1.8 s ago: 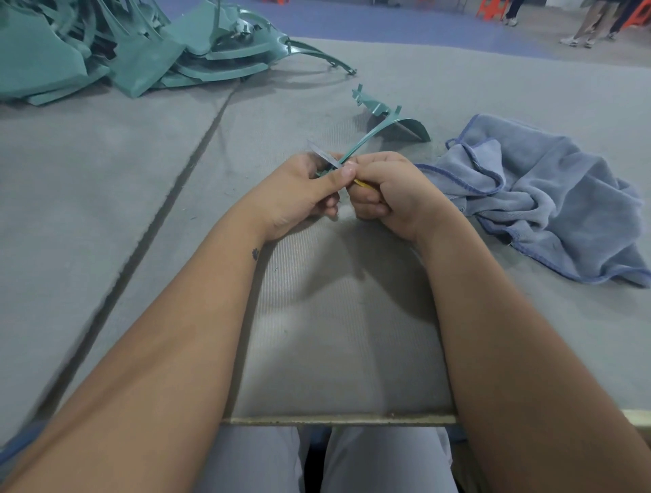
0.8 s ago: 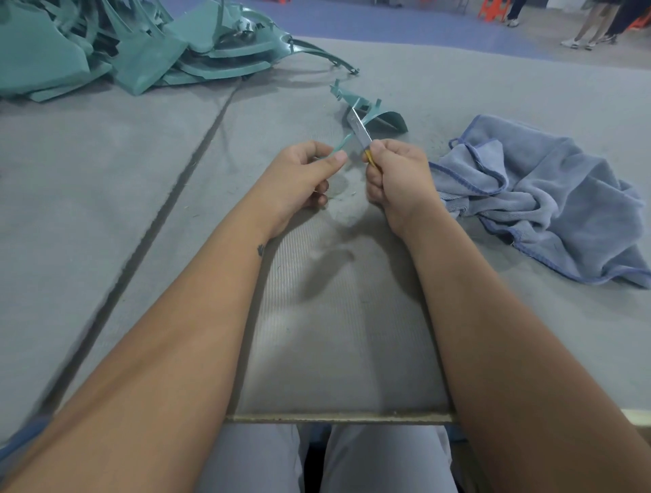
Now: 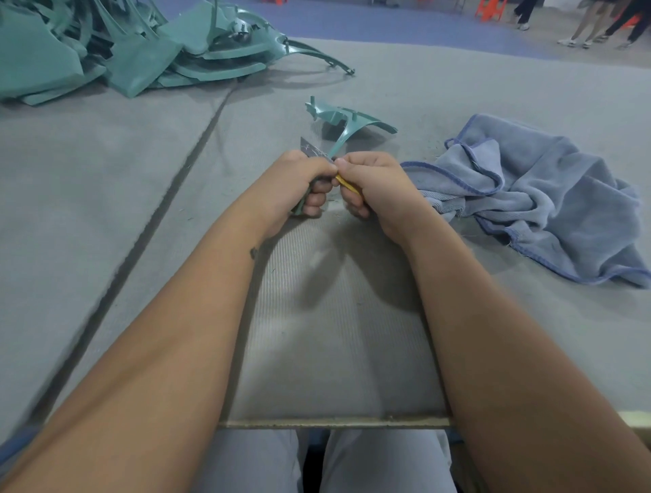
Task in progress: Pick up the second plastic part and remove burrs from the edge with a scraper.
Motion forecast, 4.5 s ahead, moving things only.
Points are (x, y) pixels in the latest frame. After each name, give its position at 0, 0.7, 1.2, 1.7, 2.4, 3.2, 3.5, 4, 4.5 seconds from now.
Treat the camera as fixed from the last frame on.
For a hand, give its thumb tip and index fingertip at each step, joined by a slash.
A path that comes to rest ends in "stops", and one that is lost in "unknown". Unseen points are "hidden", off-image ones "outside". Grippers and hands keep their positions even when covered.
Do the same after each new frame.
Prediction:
teal plastic part: (351, 121) (364, 122) (369, 124) (348, 132) (341, 125) (338, 129) (347, 126) (339, 126) (332, 130)
yellow-handled scraper blade: (331, 167) (339, 154) (361, 139) (366, 144) (312, 143) (359, 129) (331, 150) (359, 136) (351, 139)
left hand: (333, 171)/(328, 179) (344, 155)/(340, 175) (335, 151)/(347, 167) (341, 172)/(347, 174) (327, 156)/(332, 164) (312, 153)/(327, 165) (326, 154)/(328, 160) (322, 141)/(333, 144) (310, 146)/(319, 146)
right hand: (338, 161)/(340, 184) (348, 151)/(348, 174) (372, 138)/(367, 156) (372, 142)/(367, 156) (334, 154)/(342, 179) (364, 134)/(366, 159) (335, 147)/(331, 171) (365, 136)/(358, 155) (358, 139)/(351, 160)

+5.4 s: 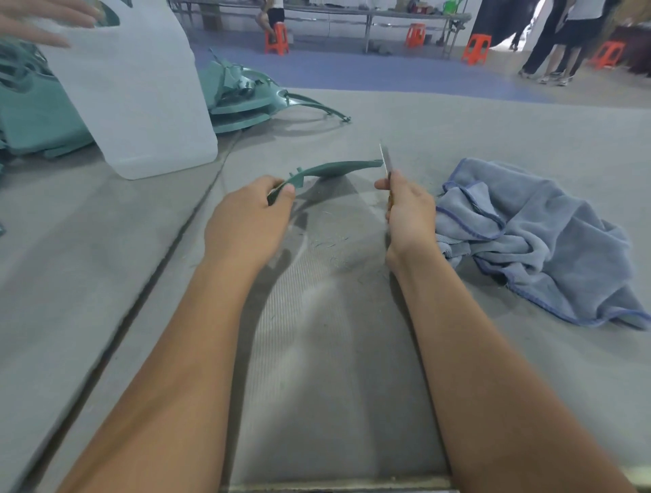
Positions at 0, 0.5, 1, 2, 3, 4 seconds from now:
yellow-handled scraper blade: (389, 169) (383, 185) (383, 185) (372, 187) (361, 190) (384, 185)
left hand: (285, 179)/(287, 194) (283, 187)/(276, 218) (285, 187)/(280, 215) (293, 188)/(300, 196) (310, 191)/(311, 193) (300, 187)/(297, 199)
right hand: (395, 172)/(375, 187) (386, 185)/(377, 202) (388, 188)/(383, 204) (378, 190)/(376, 206) (369, 193)/(373, 209) (374, 186)/(376, 190)

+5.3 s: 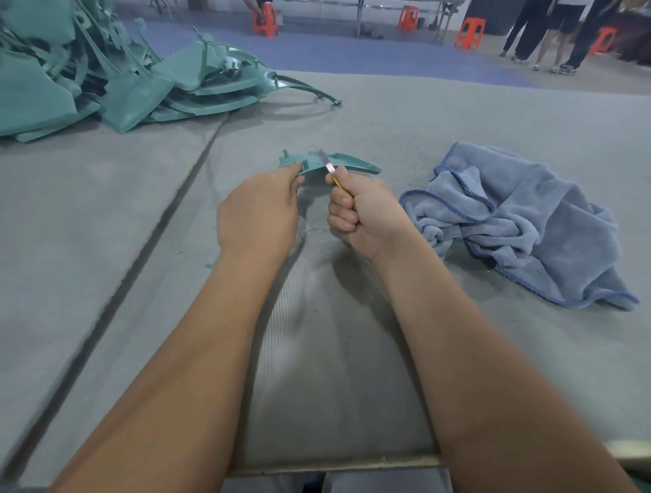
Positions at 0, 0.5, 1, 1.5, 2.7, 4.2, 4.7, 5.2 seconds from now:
teal plastic part: (317, 163) (320, 165) (316, 159) (313, 147) (303, 146) (297, 162) (297, 151) (293, 151)
yellow-handled scraper blade: (333, 173) (335, 177) (361, 174) (393, 174) hidden (395, 169) (375, 160) (357, 168)
left hand: (295, 172)/(297, 170) (301, 177)/(299, 176) (276, 167)/(281, 161) (262, 162)/(272, 143) (284, 173)/(294, 159) (284, 175)/(287, 160) (285, 173)/(287, 163) (279, 177)/(281, 167)
right hand: (335, 170)/(328, 182) (341, 179)/(331, 190) (364, 179)/(357, 184) (395, 175)/(387, 178) (325, 161)/(327, 181) (402, 155)/(368, 168) (376, 170)/(370, 159) (355, 181)/(347, 170)

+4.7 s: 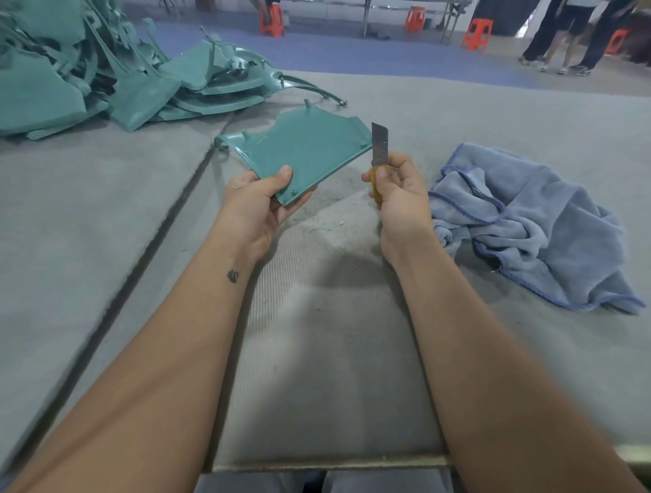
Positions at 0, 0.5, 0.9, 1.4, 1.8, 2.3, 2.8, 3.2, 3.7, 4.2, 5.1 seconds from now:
teal plastic part: (301, 150) (298, 150) (299, 151) (299, 148) (298, 147) (302, 145) (297, 141) (299, 141) (303, 155) (333, 212) (306, 200)
yellow-handled scraper blade: (379, 161) (361, 168) (354, 167) (368, 160) (358, 166) (326, 181) (320, 184) (331, 178) (318, 201) (337, 149) (292, 181)
left hand: (290, 173)/(291, 163) (283, 176)/(285, 166) (283, 178)/(285, 167) (285, 177)/(287, 166) (281, 176)/(283, 165) (283, 177)/(288, 167) (281, 175)/(285, 164) (285, 173)/(286, 161) (290, 179)/(294, 162) (309, 203)/(326, 192) (304, 198)/(313, 190)
right hand: (380, 170)/(374, 159) (359, 181)/(351, 170) (359, 181)/(352, 172) (368, 172)/(362, 162) (358, 178)/(352, 171) (336, 191)/(326, 188) (334, 193)/(323, 191) (342, 191)/(333, 185) (334, 208)/(323, 211) (351, 157)/(335, 173) (331, 181)/(321, 187)

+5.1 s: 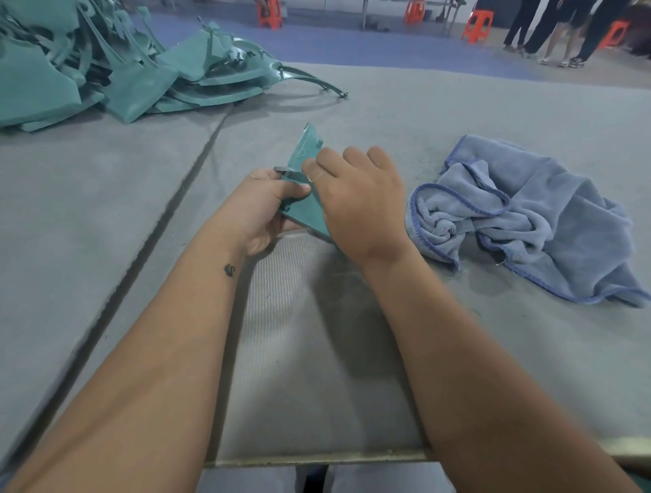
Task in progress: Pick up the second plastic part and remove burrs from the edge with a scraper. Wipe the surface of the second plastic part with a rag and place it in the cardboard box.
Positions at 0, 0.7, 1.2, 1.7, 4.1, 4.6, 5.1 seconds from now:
teal plastic part: (308, 193) (294, 196) (287, 186) (297, 193) (353, 173) (308, 210) (308, 210)
yellow-handled scraper blade: (294, 174) (280, 174) (345, 122) (342, 133) (327, 214) hidden hidden
blue-gray rag: (528, 218) (528, 218) (528, 218) (528, 218) hidden (509, 207) (478, 196)
left hand: (306, 191)/(315, 183) (296, 194)/(307, 187) (268, 151)/(266, 148) (286, 158)/(288, 150) (323, 187)/(332, 161) (457, 243)/(447, 196) (341, 148)/(348, 148)
right hand: (334, 173)/(323, 180) (322, 173)/(313, 186) (353, 133)/(340, 147) (343, 136)/(359, 139) unknown

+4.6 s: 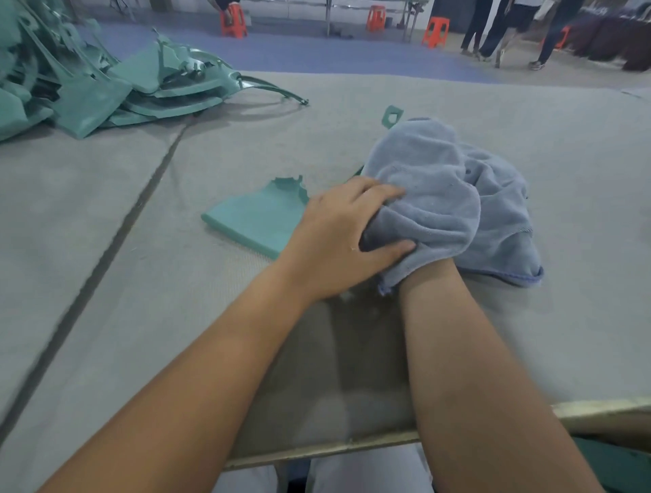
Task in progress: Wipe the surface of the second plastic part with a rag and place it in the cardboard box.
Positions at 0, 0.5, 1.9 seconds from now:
blue-gray rag: (448, 201) (419, 193) (443, 201)
left hand: (407, 238)/(397, 195) (295, 154)/(301, 154) (248, 193)/(221, 186)

